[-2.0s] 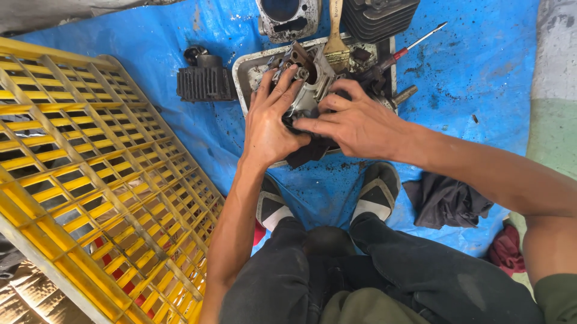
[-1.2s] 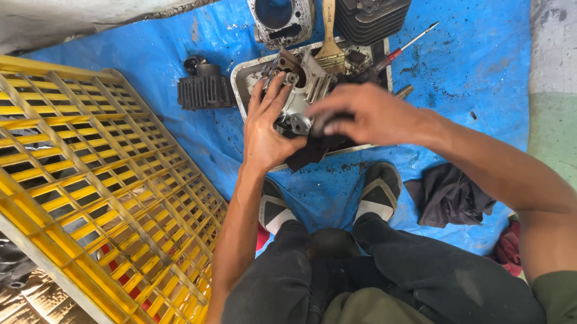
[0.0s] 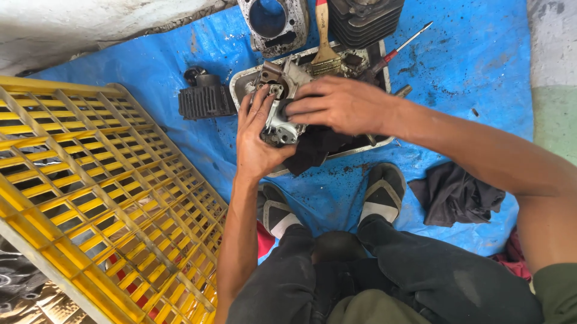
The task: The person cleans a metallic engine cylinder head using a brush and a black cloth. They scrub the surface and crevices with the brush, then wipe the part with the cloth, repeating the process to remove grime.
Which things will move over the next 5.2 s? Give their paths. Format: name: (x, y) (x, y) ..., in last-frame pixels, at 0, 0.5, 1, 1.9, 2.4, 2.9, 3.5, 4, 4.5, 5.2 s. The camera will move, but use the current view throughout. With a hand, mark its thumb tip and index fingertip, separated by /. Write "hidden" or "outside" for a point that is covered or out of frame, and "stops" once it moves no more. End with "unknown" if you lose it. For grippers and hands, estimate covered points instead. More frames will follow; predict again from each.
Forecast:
black cleaning cloth: (318, 141) (323, 132) (326, 127) (324, 125) (326, 124) (326, 125) (325, 128) (322, 131) (318, 136) (320, 131)
right hand: (327, 120)/(291, 117) (329, 103)/(294, 101) (335, 87)/(306, 75) (336, 77)/(308, 74) (334, 80)/(308, 78) (326, 84)/(297, 79) (310, 82)/(299, 82) (300, 93)/(287, 87) (313, 111)/(282, 112) (308, 99)/(304, 89)

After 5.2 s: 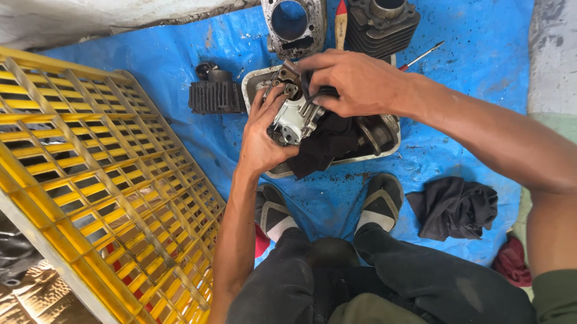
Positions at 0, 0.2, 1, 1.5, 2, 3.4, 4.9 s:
black cleaning cloth: (330, 134) (328, 132) (312, 155) (325, 141) (318, 149) (322, 147) (329, 135)
right hand: (321, 102)/(317, 92) (313, 104)/(305, 90) (309, 119)/(309, 106) (316, 112)/(307, 102) (307, 118)/(305, 108) (316, 119)/(293, 113) (345, 105)/(323, 97)

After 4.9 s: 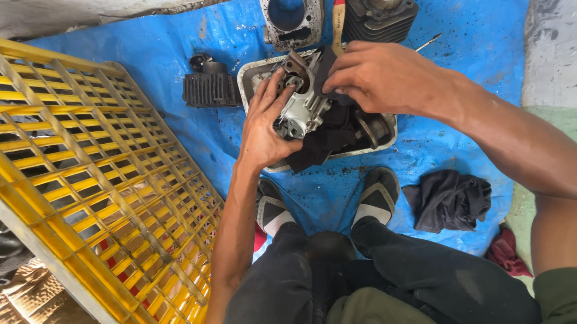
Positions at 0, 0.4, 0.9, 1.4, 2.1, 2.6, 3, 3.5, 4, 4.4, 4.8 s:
black cleaning cloth: (332, 127) (335, 129) (333, 129) (330, 135) (333, 135) (329, 138) (325, 142) (330, 134) (327, 140) (327, 142) (334, 133)
right hand: (348, 96)/(326, 88) (355, 104)/(332, 95) (345, 110)/(320, 101) (345, 113)/(316, 107) (346, 108)/(319, 101) (337, 118)/(312, 111) (333, 120)/(310, 117) (348, 119)/(316, 110) (339, 113)/(317, 110) (342, 113)/(319, 111) (347, 107)/(323, 102)

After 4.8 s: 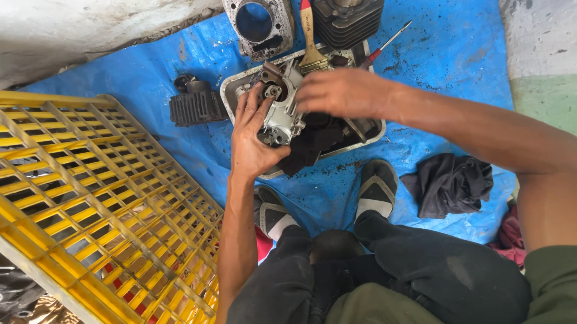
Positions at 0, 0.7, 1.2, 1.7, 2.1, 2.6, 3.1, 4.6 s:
black cleaning cloth: (316, 133) (316, 135) (320, 125) (322, 123) (324, 121) (325, 121) (322, 125) (323, 107)
left hand: (284, 146)/(273, 99) (285, 146)/(273, 98) (286, 145)/(273, 97) (287, 146)/(275, 100) (287, 147)/(273, 103) (287, 144)/(265, 110) (287, 144)/(267, 109) (288, 148)/(270, 112)
right hand: (326, 106)/(301, 105) (321, 105)/(297, 106) (327, 97)/(301, 96) (332, 96)/(306, 93) (336, 86)/(311, 81) (330, 82)/(311, 75) (314, 84)/(294, 88) (313, 60)/(314, 40)

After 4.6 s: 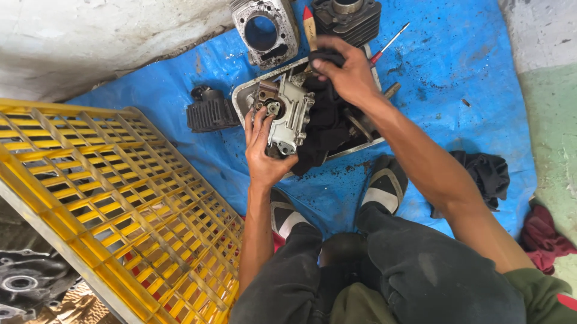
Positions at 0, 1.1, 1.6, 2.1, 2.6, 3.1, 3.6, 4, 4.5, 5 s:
black cleaning cloth: (325, 112) (318, 133) (321, 133) (320, 138) (318, 137) (316, 144) (322, 136) (319, 143) (318, 142) (323, 136)
left hand: (292, 152)/(274, 118) (292, 151)/(275, 111) (292, 150)/(277, 110) (294, 149)/(277, 105) (293, 149)/(277, 105) (294, 148)/(278, 103) stops
right hand: (313, 68)/(314, 49) (316, 108)/(295, 100) (319, 108)/(294, 101) (315, 109)/(295, 101) (321, 117)/(299, 110) (319, 116)/(294, 116) (320, 102)/(299, 102) (315, 113)/(295, 111) (317, 110)/(296, 112) (318, 101)/(297, 101)

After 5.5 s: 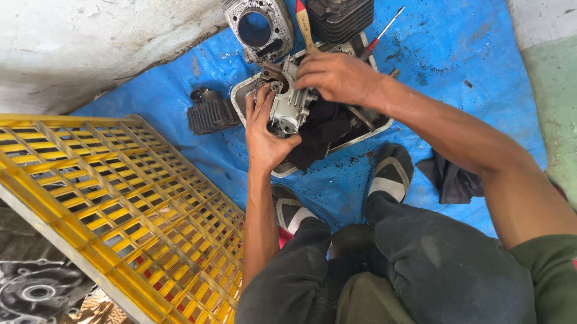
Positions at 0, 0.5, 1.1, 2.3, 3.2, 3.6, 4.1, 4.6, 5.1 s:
black cleaning cloth: (322, 122) (322, 125) (325, 125) (321, 132) (325, 121) (330, 109) (326, 107) (322, 111) (324, 114)
left hand: (295, 137)/(275, 92) (297, 135)/(275, 92) (300, 135)/(276, 96) (299, 135)/(275, 97) (299, 136)/(275, 98) (296, 138)/(271, 102) (293, 140)/(266, 107) stops
right hand: (317, 86)/(297, 84) (312, 92)/(293, 93) (314, 97)/(293, 100) (313, 109)/(292, 112) (314, 88)/(293, 92) (318, 60)/(308, 55) (305, 66)/(296, 58) (285, 80)/(280, 72) (267, 60)/(269, 49)

